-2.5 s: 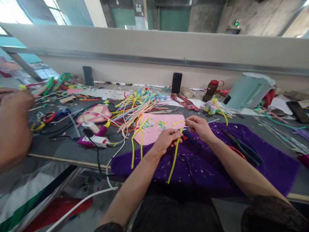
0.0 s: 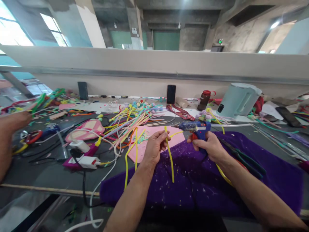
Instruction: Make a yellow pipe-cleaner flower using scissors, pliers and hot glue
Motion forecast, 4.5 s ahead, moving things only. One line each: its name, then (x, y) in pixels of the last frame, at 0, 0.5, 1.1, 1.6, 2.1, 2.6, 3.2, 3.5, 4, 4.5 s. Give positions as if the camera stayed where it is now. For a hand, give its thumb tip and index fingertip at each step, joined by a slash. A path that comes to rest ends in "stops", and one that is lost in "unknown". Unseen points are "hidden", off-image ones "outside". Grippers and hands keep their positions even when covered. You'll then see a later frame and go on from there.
blue hot glue gun: (198, 129) (197, 132) (196, 132) stops
left hand: (168, 134)/(169, 133) (170, 135)/(172, 136) stops
right hand: (193, 142)/(192, 142) (193, 141)/(193, 148) (192, 142)/(191, 145) (192, 142)/(192, 145) (191, 142)/(192, 146) (191, 142)/(191, 144) (191, 143)/(193, 146) stops

